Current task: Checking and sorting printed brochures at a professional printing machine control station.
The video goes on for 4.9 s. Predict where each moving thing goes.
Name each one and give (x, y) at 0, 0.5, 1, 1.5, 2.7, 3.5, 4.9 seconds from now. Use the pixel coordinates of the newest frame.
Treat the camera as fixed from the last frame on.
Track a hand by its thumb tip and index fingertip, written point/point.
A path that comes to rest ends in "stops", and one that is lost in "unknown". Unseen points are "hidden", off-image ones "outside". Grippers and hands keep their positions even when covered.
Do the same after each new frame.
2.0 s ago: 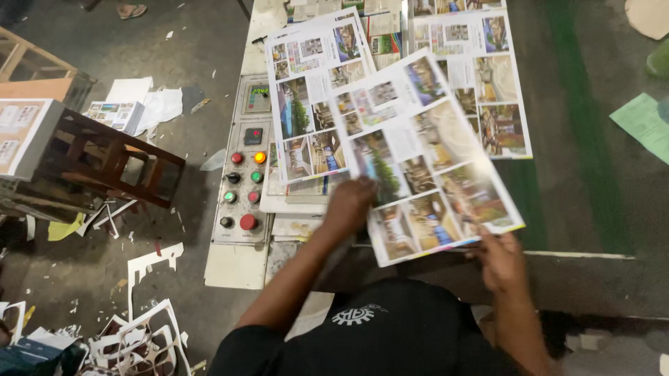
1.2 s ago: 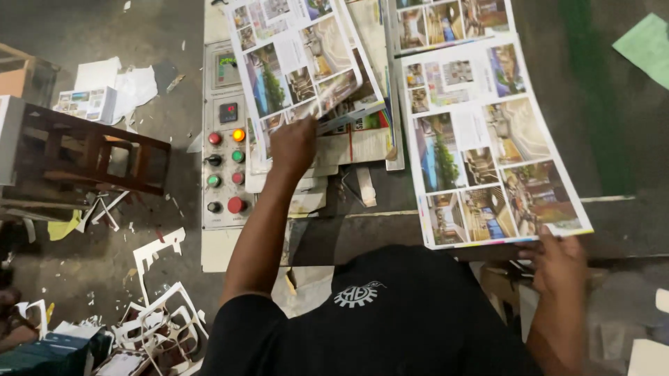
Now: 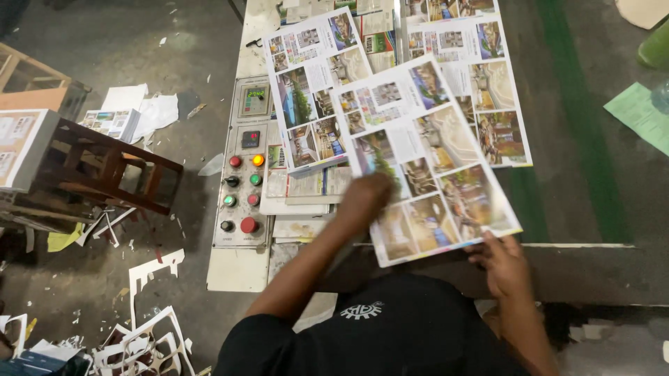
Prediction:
printed brochure sheet: (420, 159) (488, 181) (484, 178) (477, 134) (469, 60) hidden hidden
printed brochure sheet: (317, 86) (317, 86) (325, 73) (327, 87) (500, 173) (479, 157) (460, 67)
printed brochure sheet: hidden hidden (360, 124) hidden (337, 88) (355, 107) (492, 179)
left hand: (386, 195)/(386, 190) (338, 160)/(329, 154) (316, 131)/(316, 132) (329, 154)/(328, 151) (345, 161)/(342, 156) (351, 181)/(352, 175) (337, 156)/(331, 154)
right hand: (485, 234)/(480, 230) (547, 269)/(544, 264) (541, 269)/(536, 265) (526, 212)/(523, 211) (555, 262)/(555, 256) (526, 236)/(523, 231) (546, 274)/(543, 269)

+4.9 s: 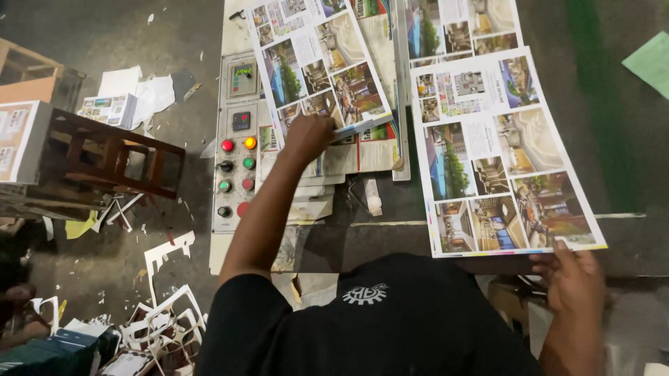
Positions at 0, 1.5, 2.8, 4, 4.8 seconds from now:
printed brochure sheet: (494, 149) (466, 54) (466, 54) hidden hidden
printed brochure sheet: (316, 61) (340, 73) (496, 143) (478, 32) (478, 32)
printed brochure sheet: hidden (276, 93) (326, 73) (411, 126) (504, 145)
printed brochure sheet: hidden hidden hidden (303, 72) (326, 78)
left hand: (334, 136)/(328, 133) (388, 153)/(391, 146) (343, 149)/(338, 147) (373, 169)/(377, 160) (346, 147)/(343, 154)
right hand: (558, 244)/(555, 239) (466, 204)/(460, 191) (547, 240)/(546, 238) (486, 196)/(483, 197) (558, 246)/(556, 241)

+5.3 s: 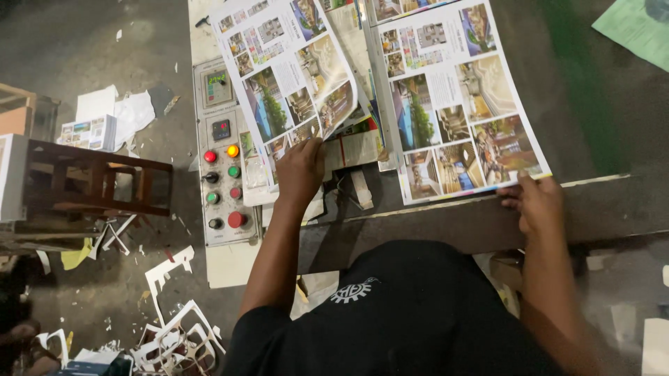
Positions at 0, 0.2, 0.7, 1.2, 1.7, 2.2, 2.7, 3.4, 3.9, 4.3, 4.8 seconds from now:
printed brochure sheet: (456, 99) (445, 56) (445, 56) (445, 56) (445, 56) hidden hidden hidden hidden hidden hidden
printed brochure sheet: (290, 75) (287, 75) (364, 103) (457, 116) (473, 125) (454, 97) (417, 47) (417, 47) (417, 47) hidden hidden
printed brochure sheet: hidden hidden (265, 65) (265, 65) (299, 65) (298, 86) (348, 110) (461, 125) (477, 130) (460, 110) (431, 14)
printed brochure sheet: hidden hidden hidden hidden hidden hidden (253, 71) (253, 71) (283, 57) (291, 72) (272, 69)
left hand: (323, 149)/(322, 144) (320, 153)/(319, 142) (405, 188)/(402, 174) (325, 136)/(317, 124) (325, 138)/(325, 143) (341, 149)/(340, 144) (407, 190)/(402, 183) (324, 129)/(314, 120) (292, 98)/(293, 97) (319, 131)/(308, 136) (300, 126)/(300, 123)
right hand: (525, 173)/(521, 171) (522, 178)/(524, 169) (446, 171)/(438, 169) (536, 194)/(533, 191) (540, 216)/(534, 212) (520, 172)/(516, 173) (443, 186)/(435, 179) (546, 205)/(540, 204) (549, 220)/(541, 219) (525, 187)/(521, 182) (501, 184)/(496, 174)

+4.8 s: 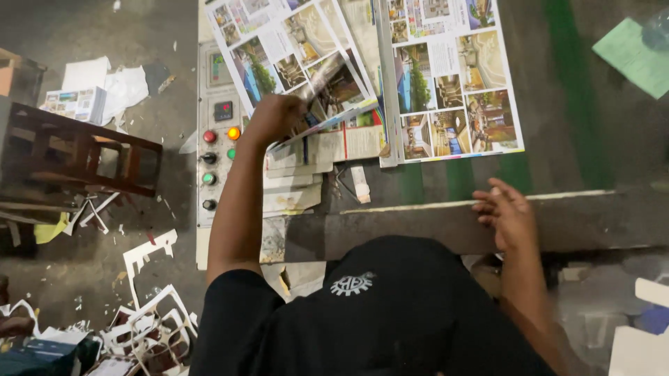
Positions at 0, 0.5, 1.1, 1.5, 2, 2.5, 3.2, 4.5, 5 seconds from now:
printed brochure sheet: (284, 54) (317, 98) (467, 121) (478, 113) (448, 55) (448, 55) (448, 55) hidden hidden
printed brochure sheet: (343, 84) (343, 84) (343, 84) (310, 65) (315, 73) (373, 114) (469, 144) outside outside
printed brochure sheet: hidden hidden hidden hidden hidden (268, 54) (291, 54) (370, 104) (445, 118)
left hand: (304, 116)/(304, 113) (378, 183)/(376, 177) (356, 136)/(346, 109) (333, 131)/(334, 126) (345, 148)/(345, 139) (407, 199)/(409, 182) (320, 119)/(312, 119) (414, 189)/(414, 179) (334, 125)/(315, 95)
right hand: (496, 191)/(492, 181) (406, 170)/(400, 162) (532, 212)/(529, 207) (509, 202)/(505, 199) (499, 166)/(497, 162) (452, 183)/(451, 172) (531, 232)/(531, 225) (438, 185)/(432, 177) (510, 199)/(506, 196)

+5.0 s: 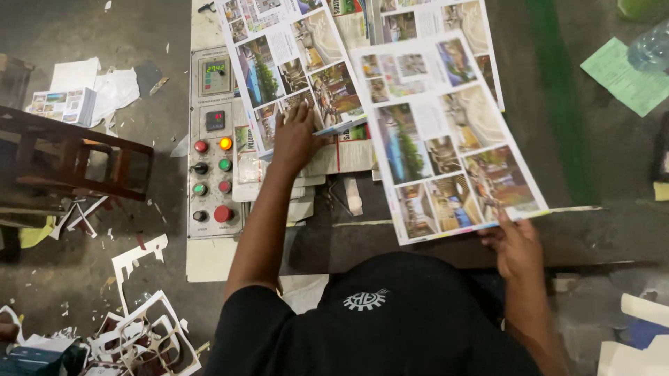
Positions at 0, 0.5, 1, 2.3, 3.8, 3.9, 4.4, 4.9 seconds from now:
printed brochure sheet: (441, 136) (464, 147) (459, 134) (434, 47) hidden hidden hidden hidden
printed brochure sheet: (291, 65) (299, 49) (328, 81) (460, 152) (465, 88) stops
printed brochure sheet: hidden (336, 99) hidden (300, 72) (356, 123) (368, 127) (436, 141) (474, 155)
printed brochure sheet: hidden hidden hidden hidden (264, 76) (264, 76) (264, 76) (300, 67)
left hand: (330, 138)/(310, 108) (305, 108)/(303, 111) (331, 147)/(333, 143) (320, 141)/(312, 138) (395, 203)/(395, 195) (410, 213)/(410, 202) (335, 141)/(322, 121) (314, 121)/(310, 123)
right hand: (502, 217)/(498, 213) (514, 238)/(511, 233) (499, 218)/(496, 217) (515, 233)/(511, 227) (447, 210)/(441, 198) (438, 205)/(431, 197) (503, 223)/(498, 220) (522, 250)/(518, 248)

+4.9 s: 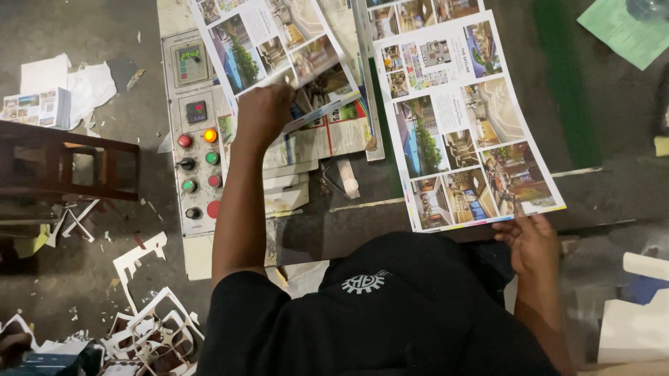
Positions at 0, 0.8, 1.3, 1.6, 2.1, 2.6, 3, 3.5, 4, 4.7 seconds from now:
printed brochure sheet: (460, 120) (421, 65) (421, 65) (421, 65) (421, 65) hidden hidden hidden hidden hidden
printed brochure sheet: (270, 44) (276, 67) (357, 106) (409, 112) (458, 121) (448, 112) (432, 74) (405, 24) stops
printed brochure sheet: hidden hidden (236, 66) (236, 66) (271, 49) (277, 54) (259, 58) (238, 57) (298, 89) (456, 102)
left hand: (294, 101)/(290, 105) (315, 137)/(315, 130) (408, 192)/(403, 176) (326, 117)/(320, 113) (305, 107)/(298, 107) (292, 103)/(292, 108) (292, 117)/(299, 99) (283, 104)/(274, 107) (364, 158)/(369, 143) (330, 141)/(306, 112)
right hand: (522, 212)/(517, 211) (495, 172)/(492, 166) (450, 174)/(443, 173) (493, 186)/(488, 182) (523, 210)/(517, 208) (507, 198)/(503, 197) (491, 154)/(490, 150) (479, 175)/(474, 166) (421, 173)/(414, 160) (518, 190)/(515, 186)

